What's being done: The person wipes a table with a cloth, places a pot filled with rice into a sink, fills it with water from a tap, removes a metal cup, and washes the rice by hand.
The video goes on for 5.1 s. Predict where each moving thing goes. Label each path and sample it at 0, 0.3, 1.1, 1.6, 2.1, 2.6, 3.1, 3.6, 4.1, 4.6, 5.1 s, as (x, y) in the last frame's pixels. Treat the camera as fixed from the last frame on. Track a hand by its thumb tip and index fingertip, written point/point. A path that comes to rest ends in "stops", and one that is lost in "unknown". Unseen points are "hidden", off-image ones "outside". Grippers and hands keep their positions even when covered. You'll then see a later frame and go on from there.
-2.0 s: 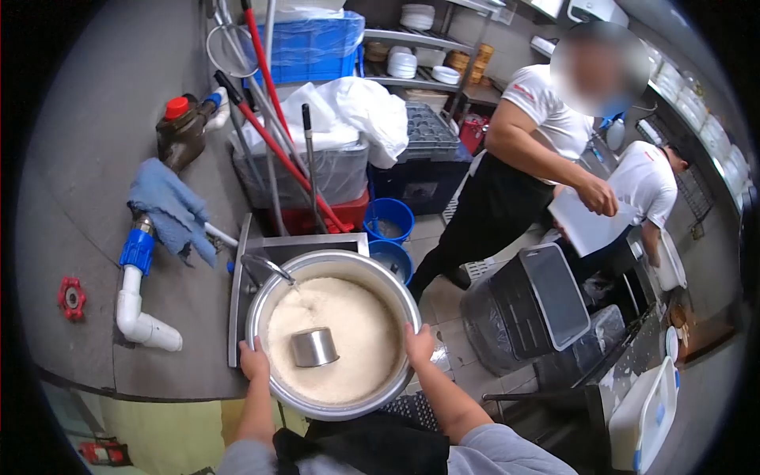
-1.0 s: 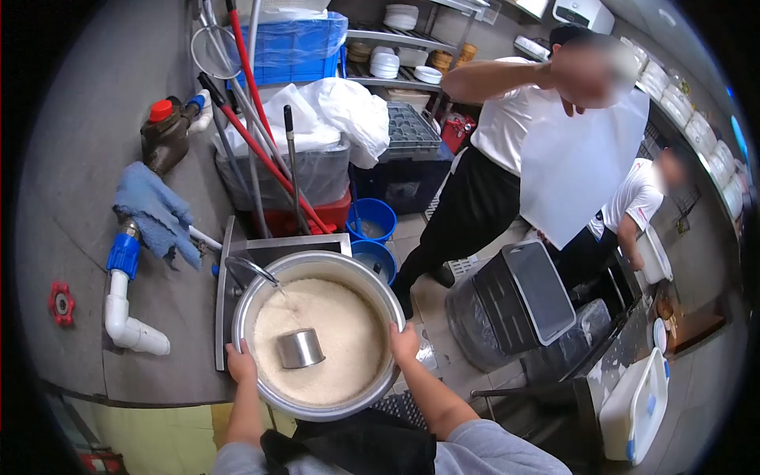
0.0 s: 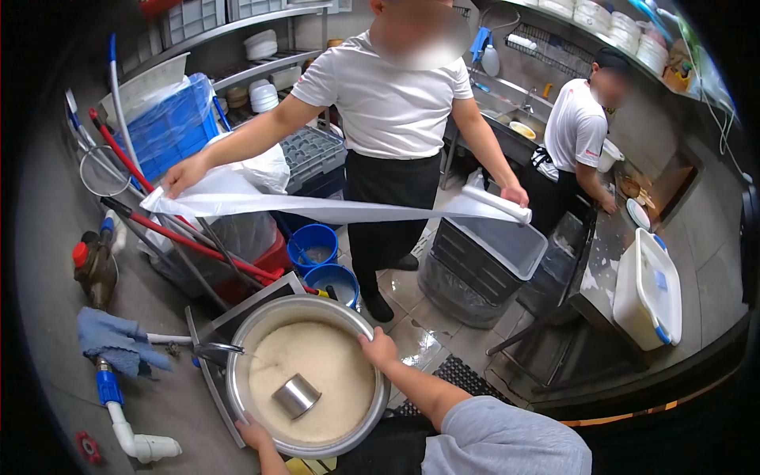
small steel cup: (296, 397) (296, 397) (296, 397) (296, 397) (296, 397) (296, 397) (296, 397) (298, 393) (282, 366) (271, 357) (269, 351)
left hand: (243, 413)/(241, 420) (244, 413)/(241, 421) (245, 413)/(241, 418) (244, 412)/(241, 421) (245, 412)/(242, 421) (245, 413)/(242, 421) (245, 412)/(239, 418) (300, 404)/(272, 383) (276, 366)/(256, 364) (254, 359)/(254, 363) (249, 352)/(265, 356)

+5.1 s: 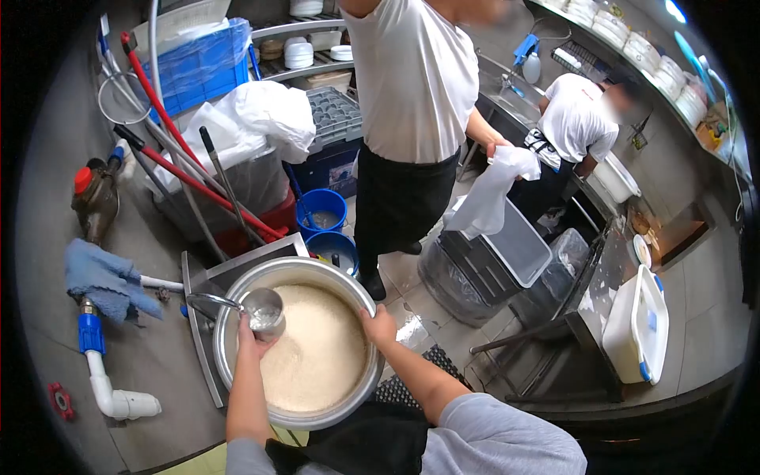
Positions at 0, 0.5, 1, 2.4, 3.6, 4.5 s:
small steel cup: (262, 311) (270, 324) (276, 325) (257, 314) (55, 312) (63, 320)
left hand: (243, 309)/(259, 315) (258, 315)/(250, 312) (286, 351)/(285, 331) (232, 315)/(233, 320) unknown

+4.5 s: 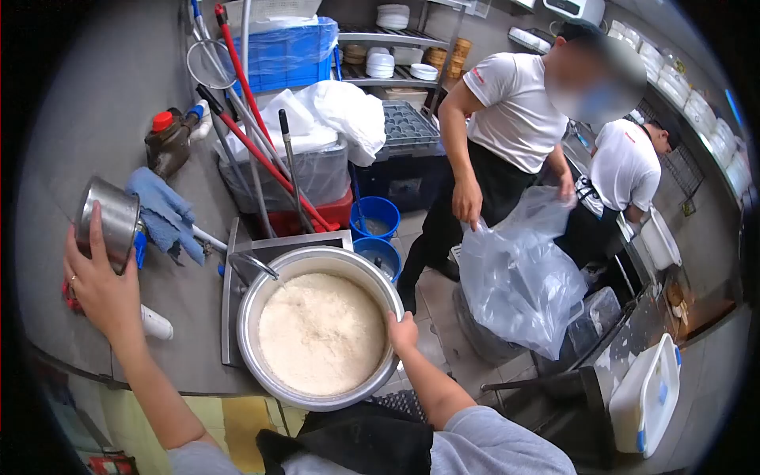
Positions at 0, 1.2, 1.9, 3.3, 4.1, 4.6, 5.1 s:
small steel cup: (109, 222) (107, 221) (106, 221) (113, 214) (110, 220) (104, 203) (113, 188)
left hand: (116, 250)/(93, 204) (125, 257)/(93, 213) (131, 262)/(89, 218) (132, 252)/(100, 223) (119, 237)/(83, 213) (112, 219)/(76, 194) (126, 212)/(97, 160)

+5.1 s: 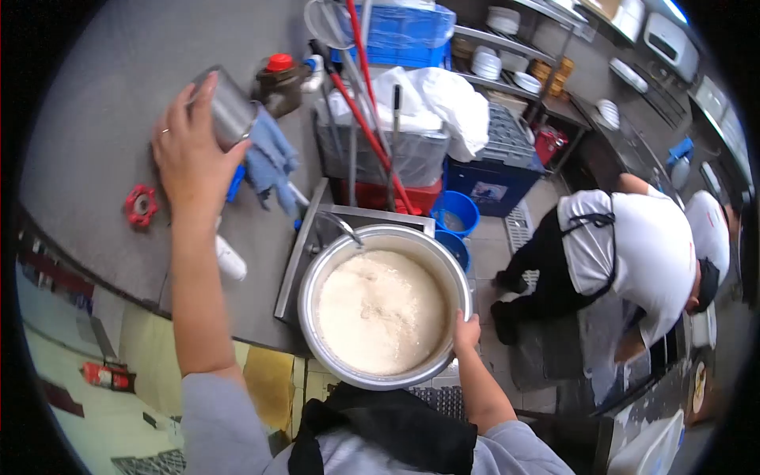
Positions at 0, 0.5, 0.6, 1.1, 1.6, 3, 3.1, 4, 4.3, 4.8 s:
small steel cup: (222, 108) (224, 107) (233, 107) (237, 106) (232, 105) (228, 104) (230, 103) (237, 106) stops
left hand: (229, 139)/(211, 73) (223, 133)/(228, 79) (225, 139)/(234, 86) (242, 118)/(242, 81) (242, 136)/(241, 94) (231, 135)/(219, 98) (236, 134)/(226, 95) (243, 140)/(227, 94) (246, 146)/(229, 96) unknown

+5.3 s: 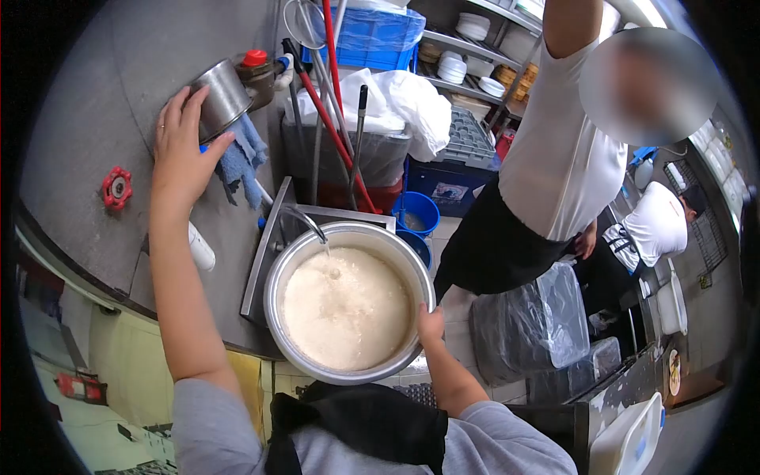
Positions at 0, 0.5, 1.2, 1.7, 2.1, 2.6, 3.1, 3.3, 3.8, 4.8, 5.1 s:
left hand: (219, 133)/(203, 86) (222, 134)/(205, 87) (227, 133)/(217, 83) (352, 318)/(360, 302) (323, 321)/(323, 276) (325, 293)/(334, 278) (339, 276)/(336, 274) (347, 294)/(347, 281) (356, 305)/(363, 279) (358, 353)/(375, 325) (366, 327)/(375, 308)
right hand: (423, 303)/(433, 311) (424, 303)/(431, 310) (419, 314)/(434, 317) (415, 327)/(432, 323) stops

